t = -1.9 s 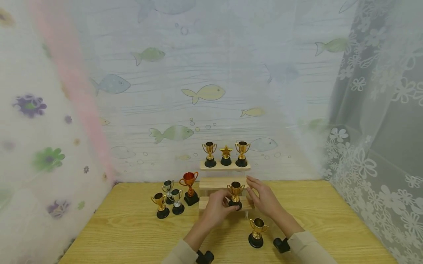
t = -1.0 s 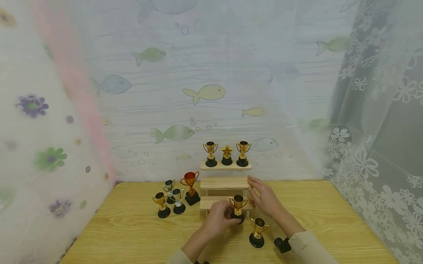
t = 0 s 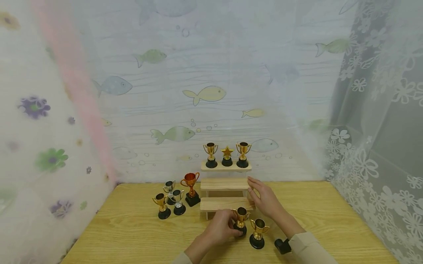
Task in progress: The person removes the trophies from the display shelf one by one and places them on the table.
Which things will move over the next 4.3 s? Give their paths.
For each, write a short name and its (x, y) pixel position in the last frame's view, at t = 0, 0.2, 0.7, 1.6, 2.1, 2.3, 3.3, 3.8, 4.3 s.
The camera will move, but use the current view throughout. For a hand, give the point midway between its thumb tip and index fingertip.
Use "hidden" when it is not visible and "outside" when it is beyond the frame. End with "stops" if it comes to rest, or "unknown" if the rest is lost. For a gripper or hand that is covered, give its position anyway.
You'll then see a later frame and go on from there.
left hand: (240, 229) (239, 231) (239, 236) (230, 225) (219, 197) (216, 190) (209, 165) (209, 161) (209, 158)

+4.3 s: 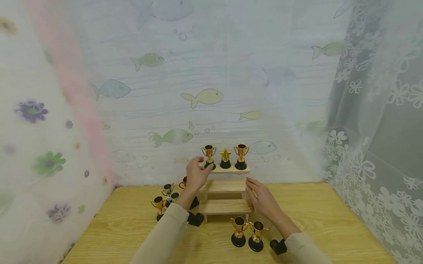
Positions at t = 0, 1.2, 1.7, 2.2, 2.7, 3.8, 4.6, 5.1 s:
gold cup trophy: (209, 157) (210, 157) (210, 158) (210, 161) (209, 163) (211, 178) (210, 186) (211, 191)
left hand: (207, 160) (210, 160) (210, 161) (210, 163) (210, 166) (211, 181) (211, 189) (212, 195)

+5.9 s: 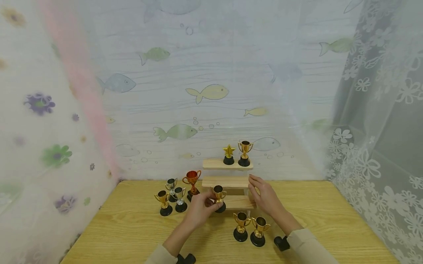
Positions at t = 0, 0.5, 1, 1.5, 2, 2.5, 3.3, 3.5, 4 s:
gold cup trophy: (219, 199) (220, 206) (222, 211) (224, 219) (225, 222) stops
left hand: (220, 202) (221, 209) (222, 215) (223, 223) (226, 226) (226, 228) (216, 213) (215, 205) (217, 181)

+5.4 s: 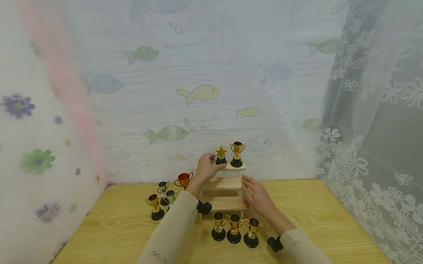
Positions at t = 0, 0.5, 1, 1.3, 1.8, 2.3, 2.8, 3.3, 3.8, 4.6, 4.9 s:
gold star trophy: (221, 155) (221, 155) (221, 156) (220, 155) (221, 157) (220, 160) (219, 162) (218, 169) (216, 175) (211, 183) (209, 185)
left hand: (219, 159) (220, 161) (220, 160) (220, 160) (220, 162) (219, 169) (217, 171) (217, 178) (214, 184) (208, 192) (207, 195)

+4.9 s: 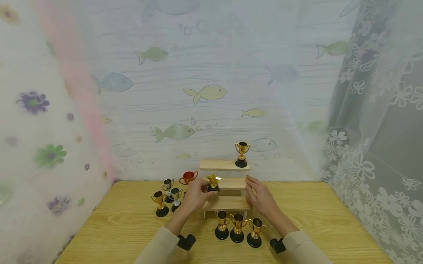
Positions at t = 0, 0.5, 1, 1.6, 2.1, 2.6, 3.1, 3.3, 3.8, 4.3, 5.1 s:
gold star trophy: (213, 184) (210, 190) (208, 198) (208, 202) (203, 204) (192, 202) (188, 205) (188, 207) (188, 211) stops
left hand: (211, 193) (209, 198) (205, 206) (206, 210) (200, 213) (189, 211) (187, 215) (187, 216) (185, 221) (185, 220) (182, 204)

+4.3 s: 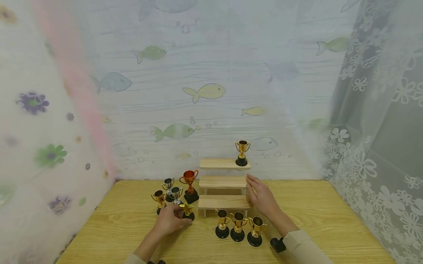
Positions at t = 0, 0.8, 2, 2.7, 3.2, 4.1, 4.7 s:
left hand: (185, 219) (182, 203) (225, 167) (234, 156) (239, 159) stops

